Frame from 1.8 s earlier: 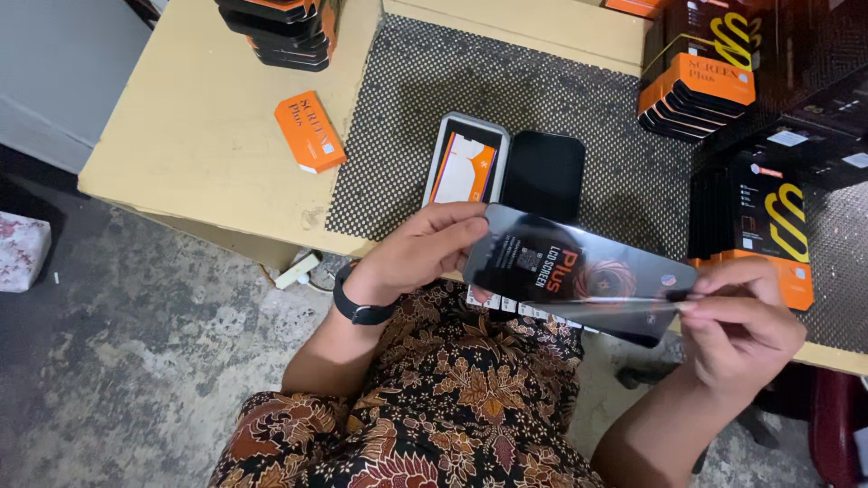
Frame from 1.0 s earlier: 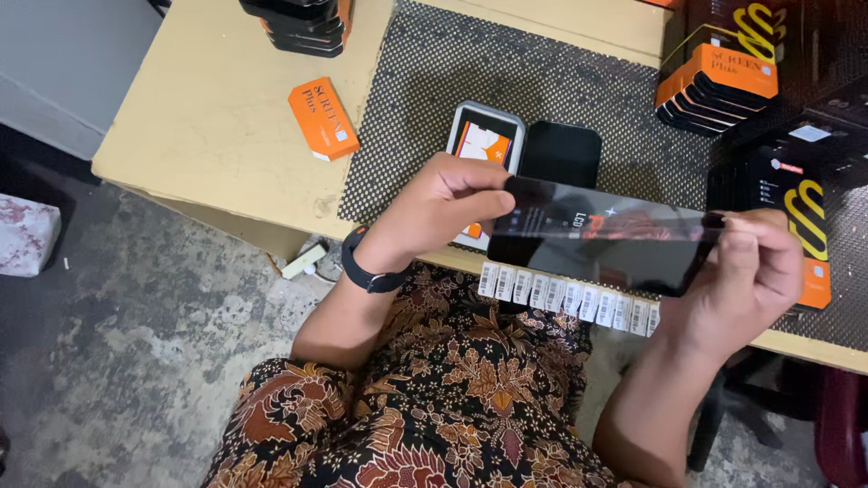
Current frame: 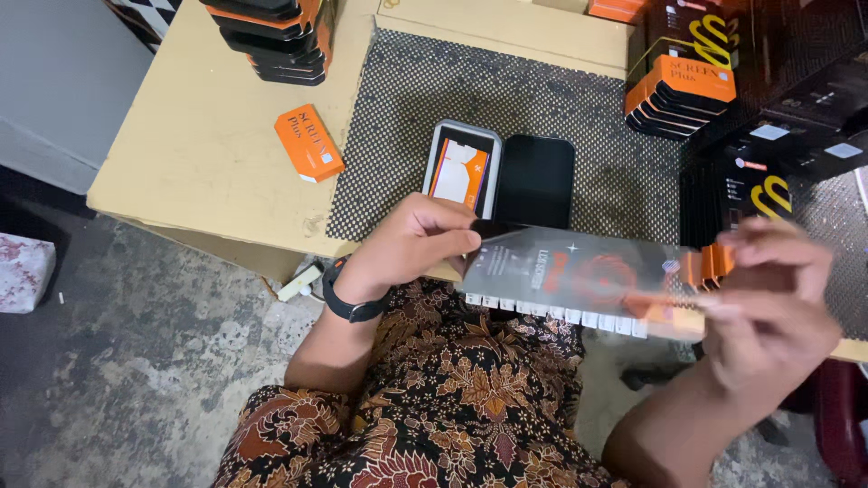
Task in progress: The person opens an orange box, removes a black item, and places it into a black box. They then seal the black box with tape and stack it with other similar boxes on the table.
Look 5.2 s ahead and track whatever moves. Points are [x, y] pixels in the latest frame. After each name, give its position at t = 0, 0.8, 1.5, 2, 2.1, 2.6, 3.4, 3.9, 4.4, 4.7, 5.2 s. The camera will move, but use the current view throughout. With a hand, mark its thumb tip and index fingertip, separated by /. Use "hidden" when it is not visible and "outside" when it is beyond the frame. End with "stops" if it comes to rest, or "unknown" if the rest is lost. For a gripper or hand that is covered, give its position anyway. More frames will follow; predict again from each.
phone LCD screen with orange backing: [570, 268] [600, 194] [577, 193] [586, 209] [586, 209] [618, 227] [617, 227] [610, 234] [606, 226] [610, 230] [612, 234]
left hand: [485, 246]/[465, 273] [538, 279]/[534, 248] [546, 281]/[531, 250] [551, 292]/[536, 262] [551, 293]/[536, 262] [557, 300]/[548, 274] [556, 299]/[548, 274] [563, 304]/[555, 279] [556, 294]/[545, 270] [559, 299]/[548, 275] [560, 301]/[551, 277]
right hand: [719, 297]/[718, 300] [677, 242]/[650, 190] [553, 264]/[557, 230] [594, 259]/[578, 253] [611, 248]/[579, 244] [662, 205]/[645, 186] [715, 206]/[670, 177] [611, 211]/[618, 200] [664, 188]/[632, 161] [637, 192]/[642, 164] [655, 197]/[662, 148]

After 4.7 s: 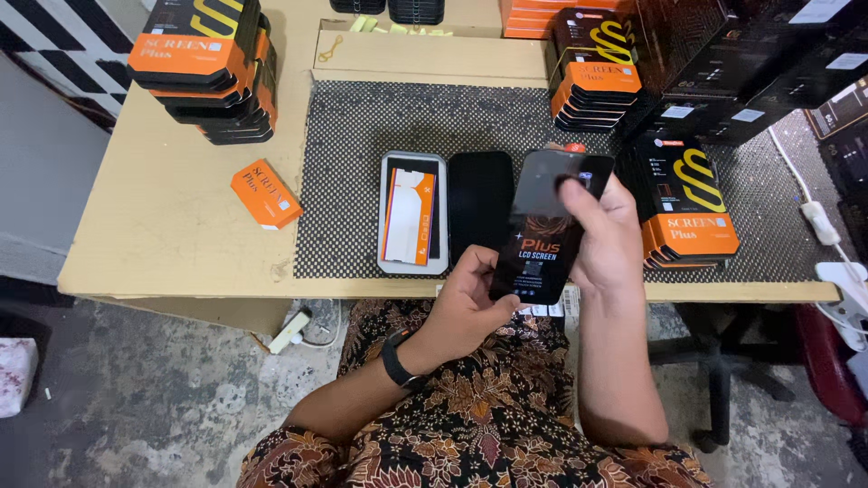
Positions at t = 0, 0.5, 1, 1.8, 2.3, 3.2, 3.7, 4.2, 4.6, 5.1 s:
phone LCD screen with orange backing: [549, 228] [552, 231] [548, 229] [538, 218] [519, 215] [460, 207] [435, 193] [439, 192] [466, 203] [478, 216]
left hand: [519, 299]/[505, 279] [522, 301]/[509, 280] [520, 304]/[508, 282] [515, 294]/[500, 273] [512, 298]/[502, 227] [456, 296]/[489, 229] [446, 272]/[465, 205] [450, 267]/[470, 204] [485, 297]/[491, 238] [489, 309]/[507, 258]
right hand: [563, 190]/[563, 165] [579, 191]/[579, 148] [610, 180]/[572, 136] [585, 238]/[554, 211] [518, 300]/[520, 260] [473, 344]/[468, 335] [467, 379]/[460, 374] [471, 352]/[476, 339] [510, 316]/[512, 318] [533, 315]/[535, 310]

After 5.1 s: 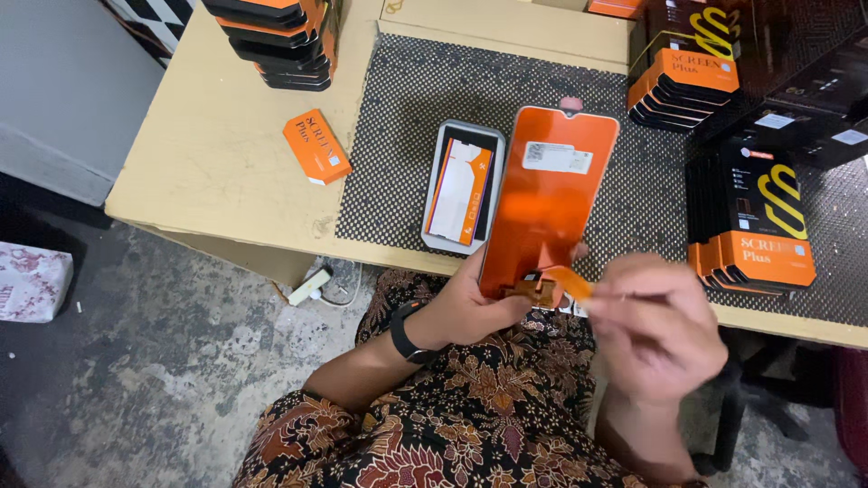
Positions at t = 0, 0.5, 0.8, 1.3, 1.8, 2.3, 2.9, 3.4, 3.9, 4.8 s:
phone LCD screen with orange backing: [545, 203] [486, 177] [499, 188] [506, 187] [529, 205] [547, 270] [525, 223] [553, 221] [543, 223] [561, 231]
small white barcode sticker: hidden hidden hidden hidden hidden hidden [643, 317] [549, 252] [538, 239] hidden
left hand: [540, 304]/[567, 253] [488, 288]/[514, 209] [507, 311]/[521, 219] [496, 267]/[522, 209] [486, 243]/[558, 243] [532, 287]/[552, 259] [505, 218]/[552, 226] [561, 203]/[555, 202] [546, 209]/[547, 213] [565, 291]/[564, 198]
right hand: [589, 319]/[593, 314] [546, 350]/[537, 330] [544, 312]/[533, 306] [546, 303]/[537, 299] [568, 288]/[550, 284] [603, 259]/[589, 232] [679, 350]/[647, 334] [550, 276]/[564, 269] [555, 240]/[603, 239] [548, 336]/[565, 275]

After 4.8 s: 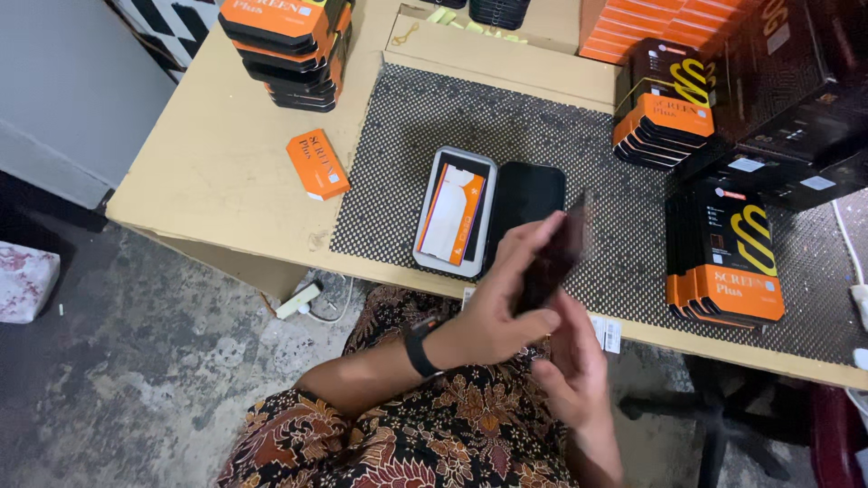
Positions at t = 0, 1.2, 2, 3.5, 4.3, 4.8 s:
phone LCD screen with orange backing: [553, 255] [545, 211] [543, 217] [527, 223] stops
black tin case with yellow logo: [490, 217] [490, 217] [490, 217] [492, 217] [531, 218] [528, 216]
left hand: [556, 312]/[557, 224] [535, 219]/[524, 157] [539, 229]/[521, 169] [490, 290]/[475, 231] [526, 291]/[543, 240] [504, 271]/[506, 216]
right hand: [538, 357]/[556, 298] [546, 305]/[564, 240] [542, 301]/[547, 259] [546, 301]/[540, 260] [541, 314]/[562, 236] [517, 322]/[521, 267]

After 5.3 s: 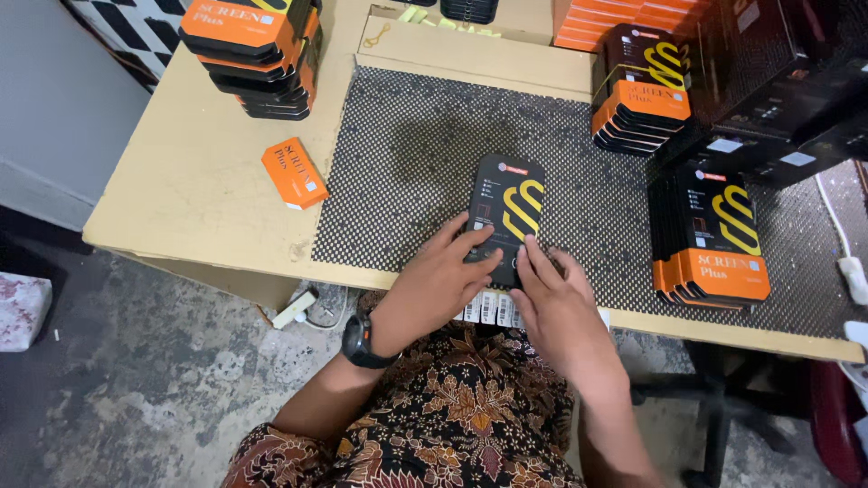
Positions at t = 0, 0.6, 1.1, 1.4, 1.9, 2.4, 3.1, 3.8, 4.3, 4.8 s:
black tin case with yellow logo: [506, 217] [504, 217] [574, 213] [610, 294] [650, 292] [675, 304] [659, 320] [736, 224] [727, 230] [562, 200]
orange cardboard sleeve: [294, 172] [294, 172] [294, 172] [294, 172] [455, 278] [522, 307] [593, 360] [733, 269] [719, 277] [536, 254]
stack of black and orange cases: [707, 237] [707, 237] [707, 237] [707, 237] [707, 237] [707, 237] [707, 237] [707, 237] [712, 238] [568, 167]
left hand: [486, 282]/[499, 264] [499, 292]/[499, 251] [527, 308]/[542, 295] [410, 258]/[407, 187] [455, 342]/[463, 232] [529, 366]/[537, 267] [590, 333]/[601, 289] [717, 269]/[676, 233] [724, 273]/[658, 234] [521, 258]/[507, 157]
right hand: [513, 297]/[519, 262] [518, 278]/[535, 229] [574, 247]/[593, 213] [635, 300]/[641, 281] [667, 315]/[670, 268] [681, 334]/[712, 288] [666, 328]/[670, 334] [734, 254]/[765, 221] [728, 256]/[730, 249] [554, 241]/[596, 185]

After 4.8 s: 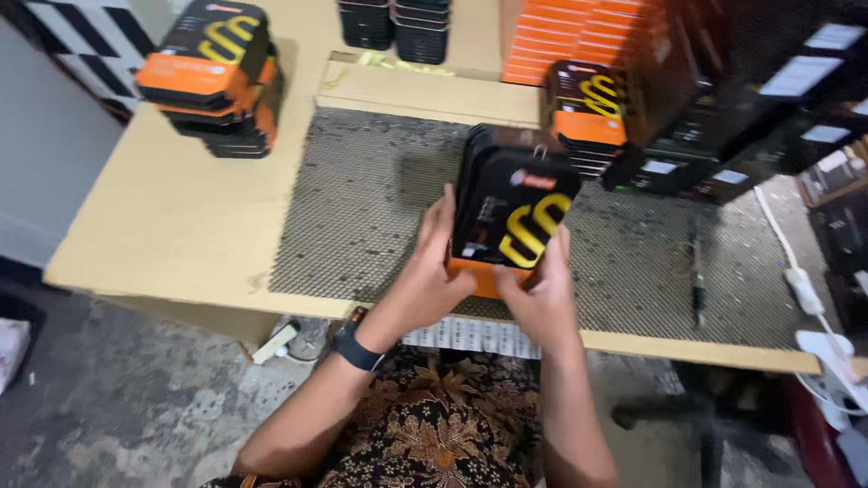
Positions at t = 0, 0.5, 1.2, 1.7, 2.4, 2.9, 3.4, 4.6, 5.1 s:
black tin case with yellow logo: [513, 228] [475, 271] [468, 262] [472, 262] [461, 270] [454, 267] [464, 266] [472, 264] [471, 272]
orange cardboard sleeve: [488, 279] [445, 293] [460, 291] [465, 292] [472, 291] [471, 291] [479, 291] [450, 294] [444, 296]
stack of black and orange cases: [513, 197] [481, 223] [477, 218] [479, 212] [468, 222] [459, 219] [471, 213] [476, 218] [461, 228]
yellow rubber band: hidden [642, 254] [642, 254] [642, 254] [695, 253] [695, 268] [696, 265] [419, 190] [421, 225]
left hand: [471, 284]/[454, 188] [436, 289]/[411, 204] [468, 289]/[423, 203] [467, 290]/[422, 203] [461, 285]/[433, 208] [471, 288]/[443, 217] [473, 280]/[441, 205] [470, 283]/[429, 197] [470, 290]/[431, 220]
right hand: [507, 267]/[543, 213] [470, 298]/[486, 245] [503, 283]/[522, 227] [496, 282]/[509, 228] [670, 278]/[676, 261] [690, 287]/[690, 267] [706, 276]/[728, 237] [438, 223]/[430, 180] [449, 273]/[436, 179]

